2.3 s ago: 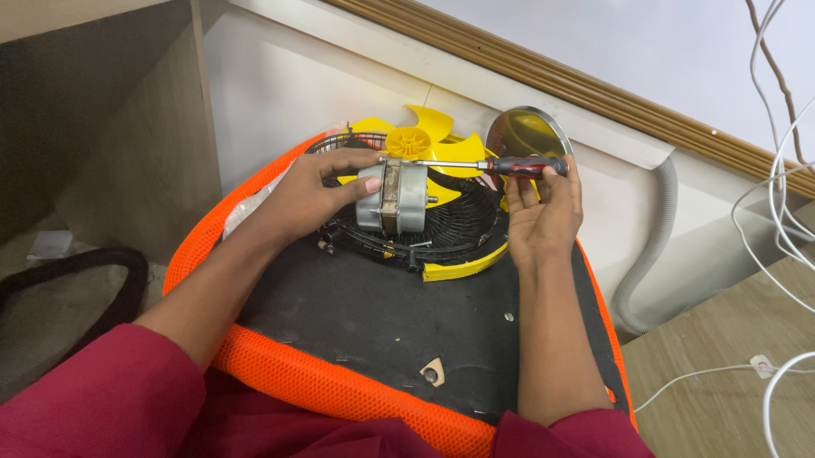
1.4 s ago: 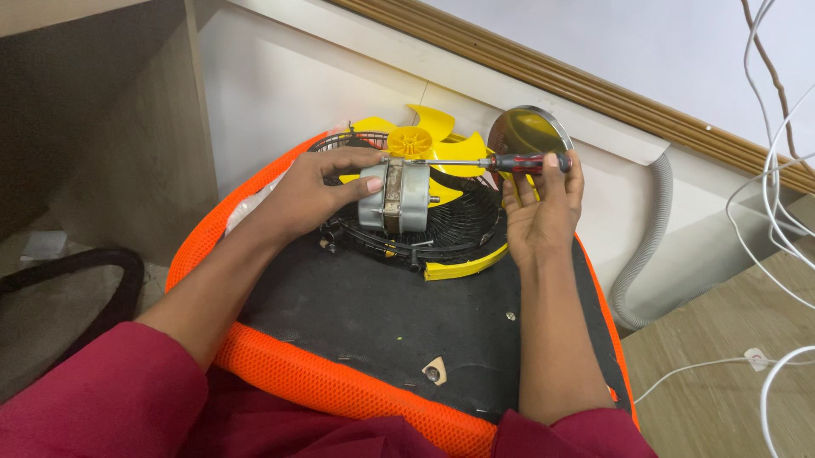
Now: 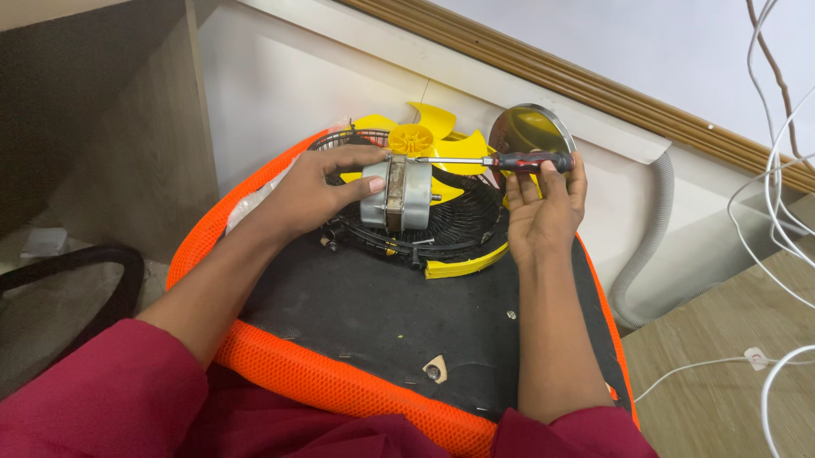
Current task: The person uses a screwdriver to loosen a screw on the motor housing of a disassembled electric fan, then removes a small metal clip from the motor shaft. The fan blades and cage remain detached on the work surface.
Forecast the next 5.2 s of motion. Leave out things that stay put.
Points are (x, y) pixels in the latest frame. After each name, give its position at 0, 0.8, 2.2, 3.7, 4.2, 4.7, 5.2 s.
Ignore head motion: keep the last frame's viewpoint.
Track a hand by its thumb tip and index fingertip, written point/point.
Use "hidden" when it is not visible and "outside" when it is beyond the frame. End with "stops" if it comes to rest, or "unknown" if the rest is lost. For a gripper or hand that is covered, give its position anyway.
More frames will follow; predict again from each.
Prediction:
red and black screwdriver: (495, 162) (495, 164) (494, 169) (491, 168) (490, 168) (504, 172) (510, 204)
left hand: (379, 187)/(384, 155) (380, 188)/(385, 156) (381, 190)/(387, 157) (382, 185)/(382, 156) (375, 166)/(381, 144) (371, 163)/(375, 162) (370, 165)/(371, 165)
right hand: (547, 165)/(575, 150) (544, 166)/(573, 149) (541, 169)/(565, 158) (540, 172)/(564, 160) (539, 172)/(564, 160) (556, 172)/(589, 165) (570, 164)/(592, 159)

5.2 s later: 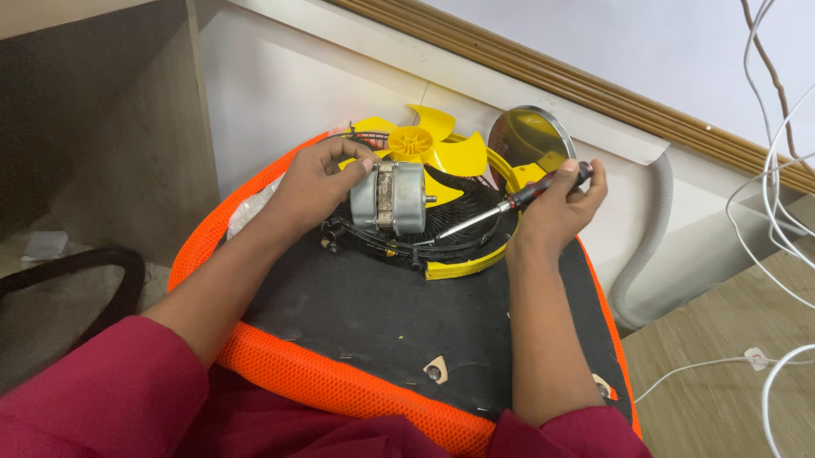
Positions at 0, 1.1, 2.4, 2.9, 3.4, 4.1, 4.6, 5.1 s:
red and black screwdriver: (511, 204) (470, 199) stops
long silver screw: (393, 163) (389, 162) (425, 161) (454, 191) (434, 200) (410, 206) (402, 208) (400, 211)
tiny metal nut: (376, 162) (372, 166) (363, 142) (412, 151) (404, 204) (396, 208) stops
left hand: (370, 166)/(371, 165) (368, 168)/(371, 165) (359, 143)/(363, 139) (405, 155)/(412, 139) (394, 207)/(402, 194) (390, 210)/(400, 201) (387, 209)/(395, 198) (386, 214)/(392, 202)
right hand: (570, 163)/(592, 158) (397, 171)/(400, 155) (440, 157)/(440, 156) (470, 182)/(463, 171) (453, 195)/(453, 179) (428, 199)/(428, 187) (415, 204)/(416, 207) (408, 214)/(408, 212)

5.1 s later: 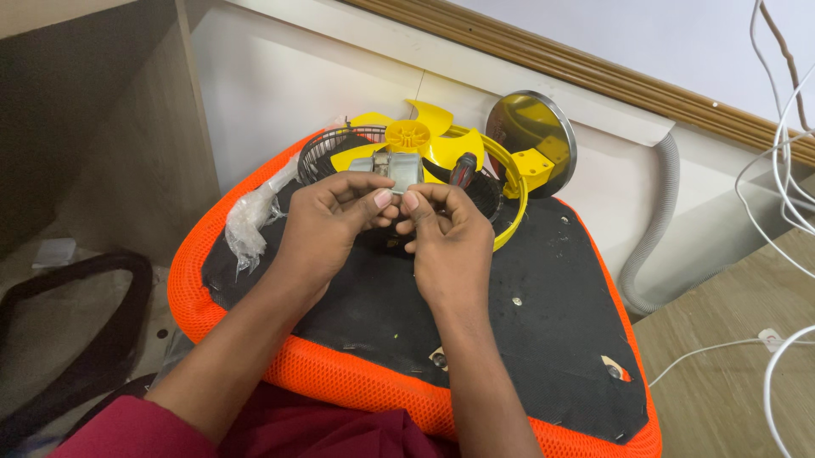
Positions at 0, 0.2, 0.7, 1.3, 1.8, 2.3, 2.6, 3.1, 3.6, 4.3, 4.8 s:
right hand: (407, 195)/(408, 193) (404, 196)/(408, 189) (403, 194)/(403, 197) (402, 196)/(407, 198) (403, 194)/(415, 190) (407, 198)/(408, 206) (408, 192)/(412, 206) (401, 205)/(415, 194) (409, 197)/(412, 214) (415, 198)/(417, 208) (415, 199)/(420, 217)

